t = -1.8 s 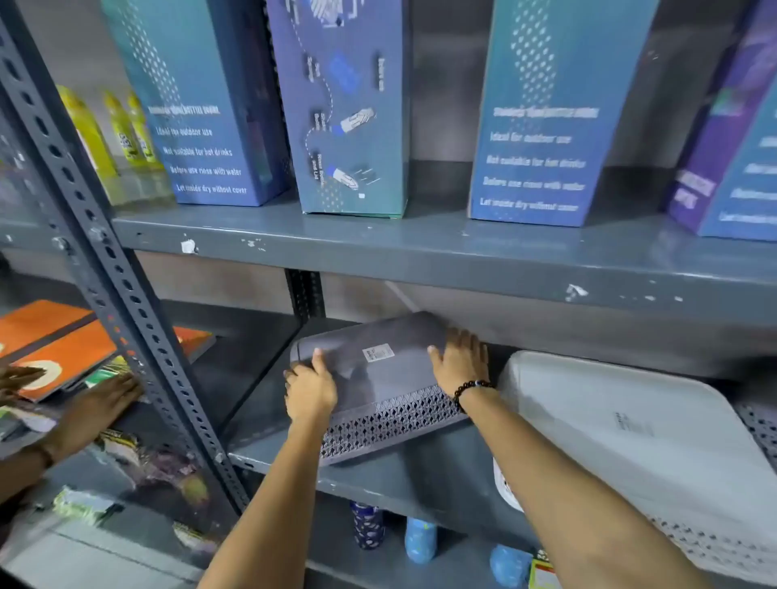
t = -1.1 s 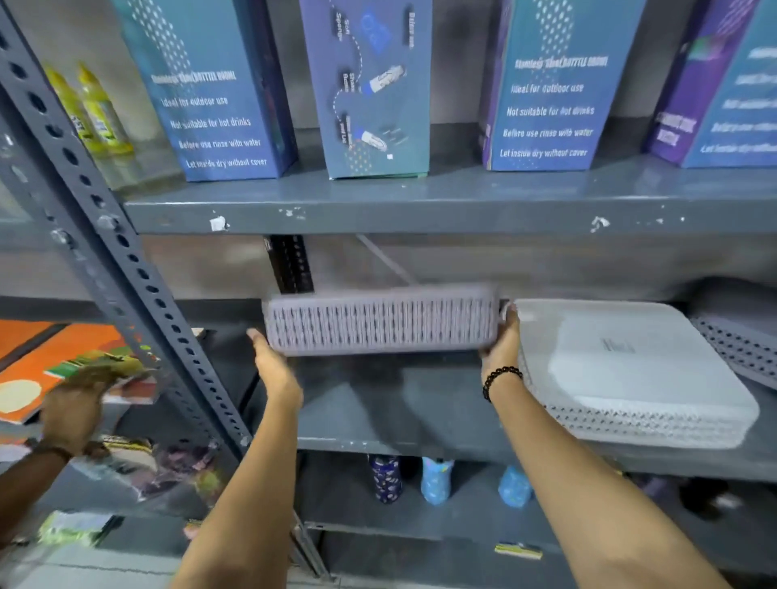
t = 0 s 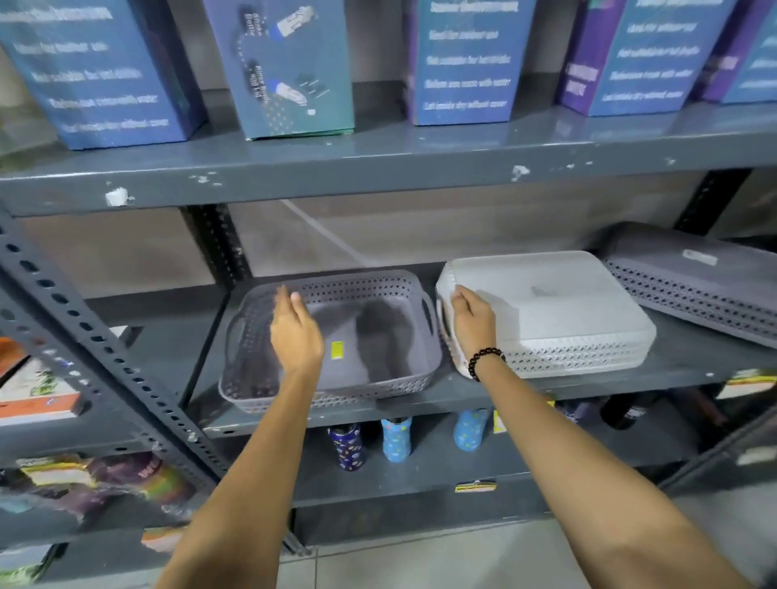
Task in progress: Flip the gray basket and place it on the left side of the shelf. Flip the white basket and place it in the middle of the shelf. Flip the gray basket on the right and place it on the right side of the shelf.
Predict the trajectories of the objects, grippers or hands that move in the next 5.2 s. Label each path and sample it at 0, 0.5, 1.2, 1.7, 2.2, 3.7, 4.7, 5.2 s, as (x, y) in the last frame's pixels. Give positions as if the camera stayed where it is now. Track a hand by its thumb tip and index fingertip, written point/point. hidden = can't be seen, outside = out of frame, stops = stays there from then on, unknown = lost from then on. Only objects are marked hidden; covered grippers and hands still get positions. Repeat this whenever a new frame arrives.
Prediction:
white perforated plastic basket: (546, 313) (547, 313) (567, 269) (549, 317) stops
gray perforated plastic basket: (694, 282) (694, 282) (694, 282) (694, 282) (694, 282) (721, 273) (717, 298) (728, 296)
left hand: (292, 295)/(282, 290) (488, 268)/(459, 278) (446, 282)/(473, 287) (459, 345)/(452, 346) (538, 283)/(516, 273) (623, 247)/(626, 255) (625, 274)/(601, 269) (446, 296)/(427, 290)
right hand: (455, 295)/(452, 290) (629, 280)/(642, 287) (681, 258)/(646, 265) (629, 301)/(611, 314) (681, 284)/(662, 291) outside outside (628, 288)/(620, 277)

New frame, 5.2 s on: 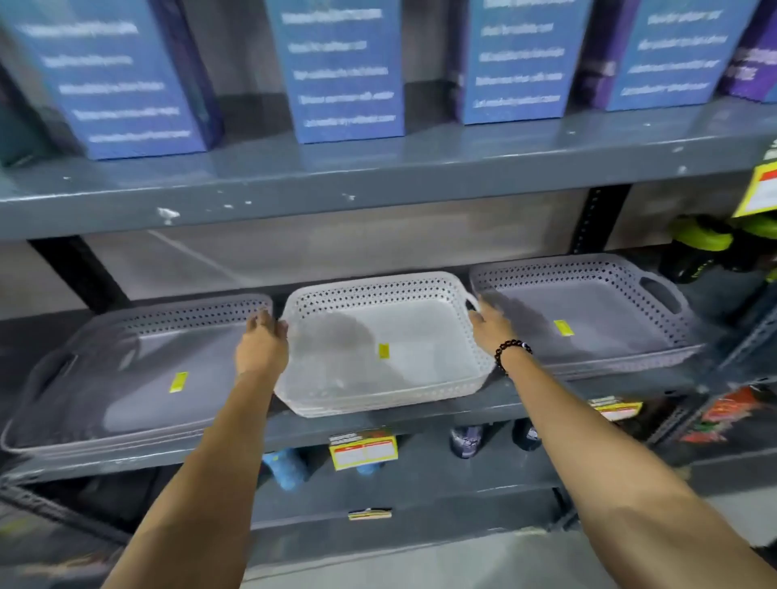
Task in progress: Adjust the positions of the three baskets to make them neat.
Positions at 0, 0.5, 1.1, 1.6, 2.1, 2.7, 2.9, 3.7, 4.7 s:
left hand: (280, 324)/(269, 317) (275, 331)/(275, 317) (272, 338)/(278, 307) (270, 348)/(276, 315) (272, 339)/(280, 308) (270, 342)/(278, 314) (270, 344)/(277, 317) (272, 350)/(280, 319) (273, 344)/(279, 318)
right hand: (475, 310)/(477, 297) (479, 319)/(475, 290) (486, 328)/(477, 290) (492, 334)/(479, 293) (486, 326)/(478, 286) (487, 329)/(477, 291) (489, 332)/(477, 293) stops

